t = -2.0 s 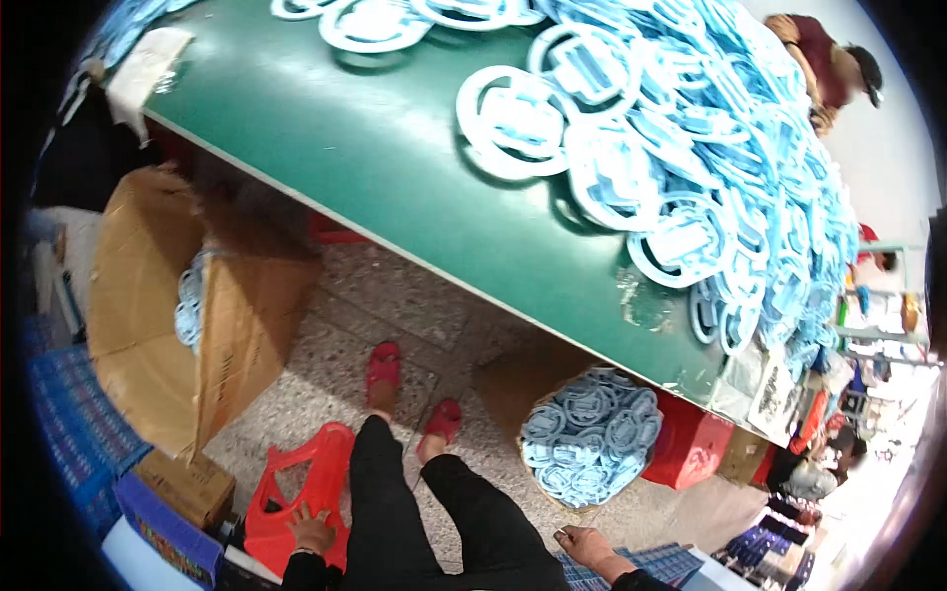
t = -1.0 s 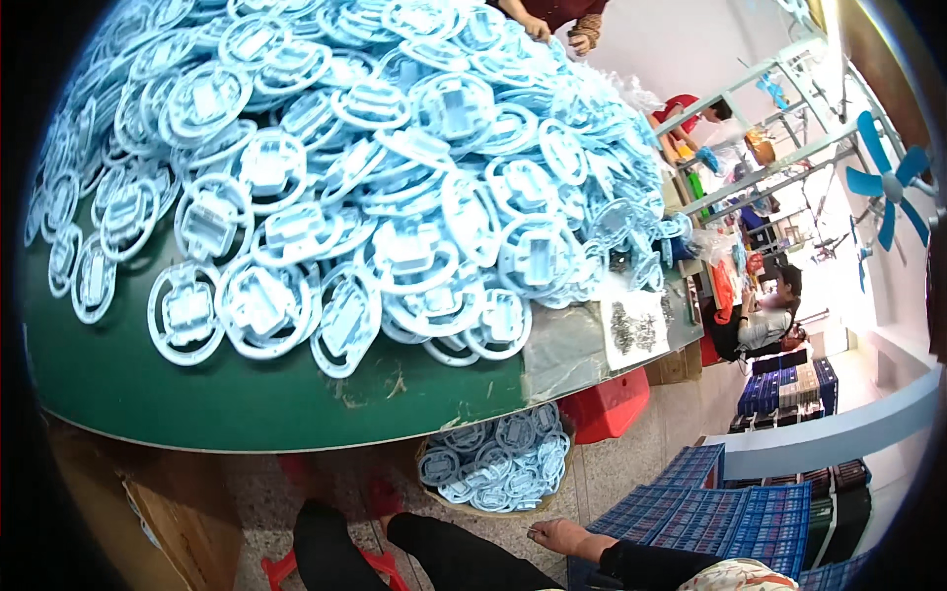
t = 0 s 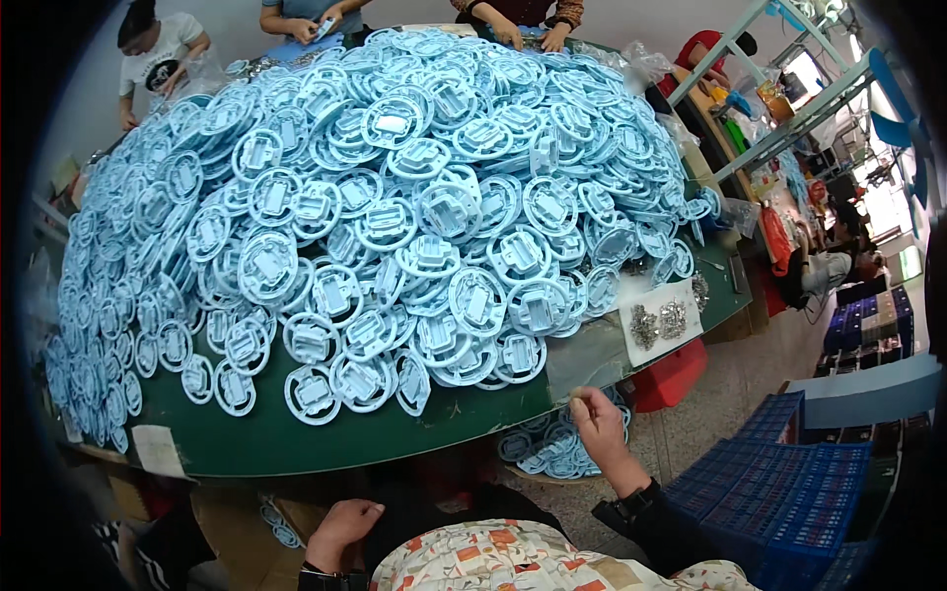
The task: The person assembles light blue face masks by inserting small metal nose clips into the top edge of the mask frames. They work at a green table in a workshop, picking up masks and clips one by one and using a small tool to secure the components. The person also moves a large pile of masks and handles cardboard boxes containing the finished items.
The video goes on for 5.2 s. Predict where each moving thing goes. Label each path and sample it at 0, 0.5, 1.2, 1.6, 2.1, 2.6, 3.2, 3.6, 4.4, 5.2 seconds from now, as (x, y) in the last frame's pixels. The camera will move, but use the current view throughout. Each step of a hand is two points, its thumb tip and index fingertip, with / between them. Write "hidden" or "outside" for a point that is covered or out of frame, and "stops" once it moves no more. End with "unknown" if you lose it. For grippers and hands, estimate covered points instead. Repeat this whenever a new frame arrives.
large pile of light blue plastic frames: (377, 207) (327, 194) (350, 175) (371, 155) (435, 152) (475, 144) (509, 154) (458, 156) (484, 149) (496, 151)
left hand: (382, 509)/(377, 506) (397, 404)/(382, 357) (259, 292)/(265, 268) (225, 258)/(220, 258) (498, 341)/(528, 292) (471, 297)/(491, 274) (388, 243)/(398, 215) (300, 150)/(284, 140) (530, 266)/(563, 238) (468, 169)/(475, 122)
right hand: (573, 405)/(577, 395) (462, 372)/(504, 321) (340, 277)/(380, 240) (483, 314)/(492, 315) (562, 325)/(559, 338) (538, 311)/(530, 328) (509, 290)/(511, 306) (461, 194)/(474, 189) (608, 309)/(609, 312) (604, 296)/(634, 283)

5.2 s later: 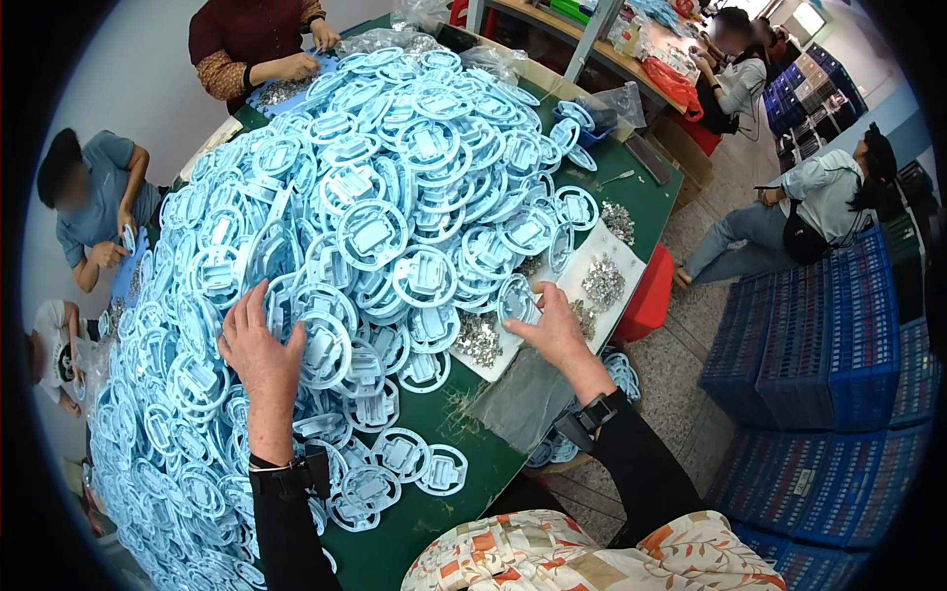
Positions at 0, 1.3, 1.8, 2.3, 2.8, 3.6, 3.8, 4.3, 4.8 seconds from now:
large pile of light blue plastic frames: (311, 266) (308, 271) (311, 265) (314, 249) (309, 250) (337, 222) (343, 212) (343, 204) (335, 195)
left hand: (292, 330)/(259, 287) (467, 360)/(468, 338) (439, 334)/(432, 309) (469, 290)/(453, 253) (450, 223)/(436, 225) (427, 231)/(416, 190) (469, 269)/(451, 206) (444, 218)/(451, 159) (425, 197)/(438, 150)
right hand: (511, 325)/(536, 284) (502, 260)/(501, 274) (478, 213)/(471, 235) (477, 196)/(462, 219) (484, 188)/(468, 220) (538, 263)/(552, 240) (540, 234)/(548, 224) (530, 167)/(536, 182) (520, 172)/(529, 182)

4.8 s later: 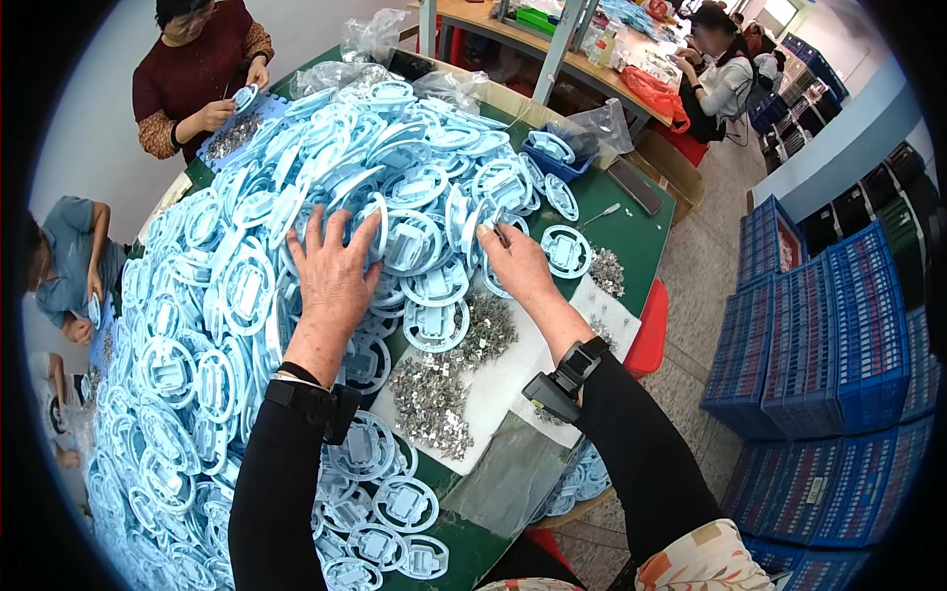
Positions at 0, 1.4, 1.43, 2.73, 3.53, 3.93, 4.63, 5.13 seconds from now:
large pile of light blue plastic frames: (266, 281) (251, 314) (251, 315) (247, 324) (243, 319) stops
small thin metal tool: (499, 233) (431, 365) (426, 364) (390, 345) (385, 346) (450, 384) (383, 345) (391, 353)
left hand: (369, 271)/(376, 215) (355, 379)/(350, 375) (352, 378)/(348, 375) (354, 377)/(335, 358) (339, 373)/(331, 354) (333, 361)/(344, 338) stops
right hand: (480, 230)/(495, 236) (432, 371)/(433, 366) (428, 370)/(429, 365) (388, 372)/(400, 356) (404, 372)/(405, 365) (442, 394)/(444, 385) (399, 354)/(396, 348) (404, 361)/(405, 355)

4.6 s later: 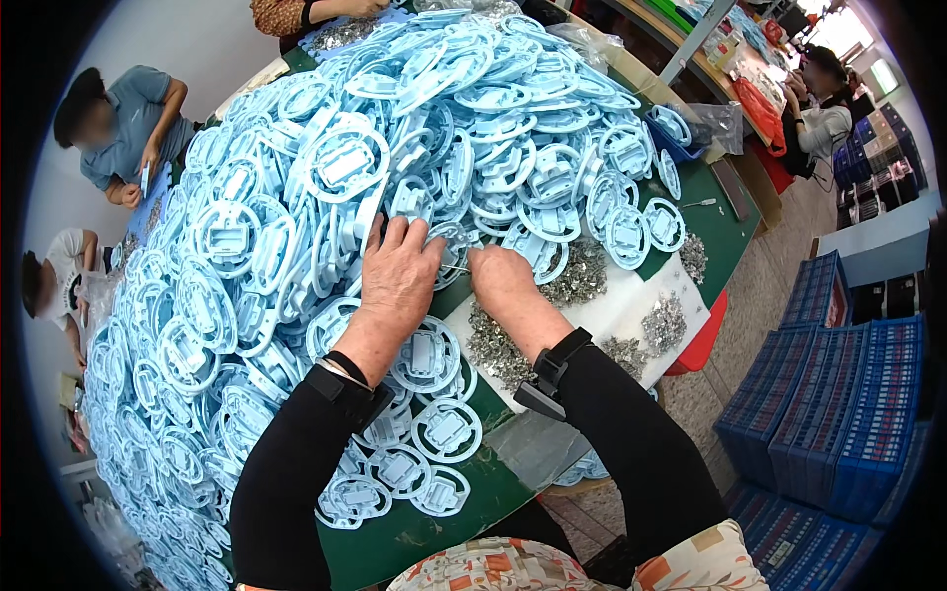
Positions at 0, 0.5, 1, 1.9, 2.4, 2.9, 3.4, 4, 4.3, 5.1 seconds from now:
small thin metal tool: (466, 263) (477, 271) (468, 278) (537, 284) (555, 254) (574, 220) (589, 198) (590, 191) stops
light blue oval plastic frame: (534, 253) (534, 253) (534, 253) (530, 257) (530, 254) (546, 217) (559, 204) (558, 198) stops
left hand: (425, 263)/(437, 244) (421, 261)/(439, 243) (423, 263)/(439, 245) (466, 291)/(468, 286) (467, 284)/(475, 279) (484, 310)/(486, 305) (499, 273)/(498, 264) (538, 229)/(530, 227) (527, 226)/(522, 227) (542, 230)/(538, 230)
right hand: (481, 276)/(478, 270) (489, 283)/(490, 278) (491, 283)/(491, 279) (546, 294)/(544, 278) (538, 290)/(538, 276) (570, 225)/(573, 215) (584, 204)/(587, 194) (580, 199)/(582, 192) (582, 197)/(583, 191) (588, 195)/(588, 193)

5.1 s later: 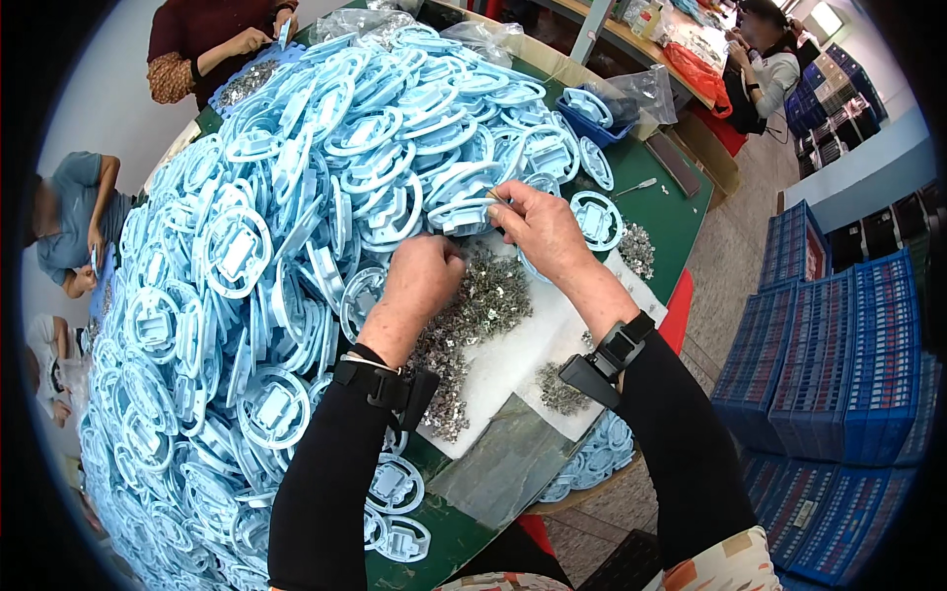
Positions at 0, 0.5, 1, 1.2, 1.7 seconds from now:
left hand: (454, 258)/(453, 257) (477, 246)/(462, 243) (458, 252)/(455, 246) (461, 241)/(451, 247) (493, 263)/(494, 246)

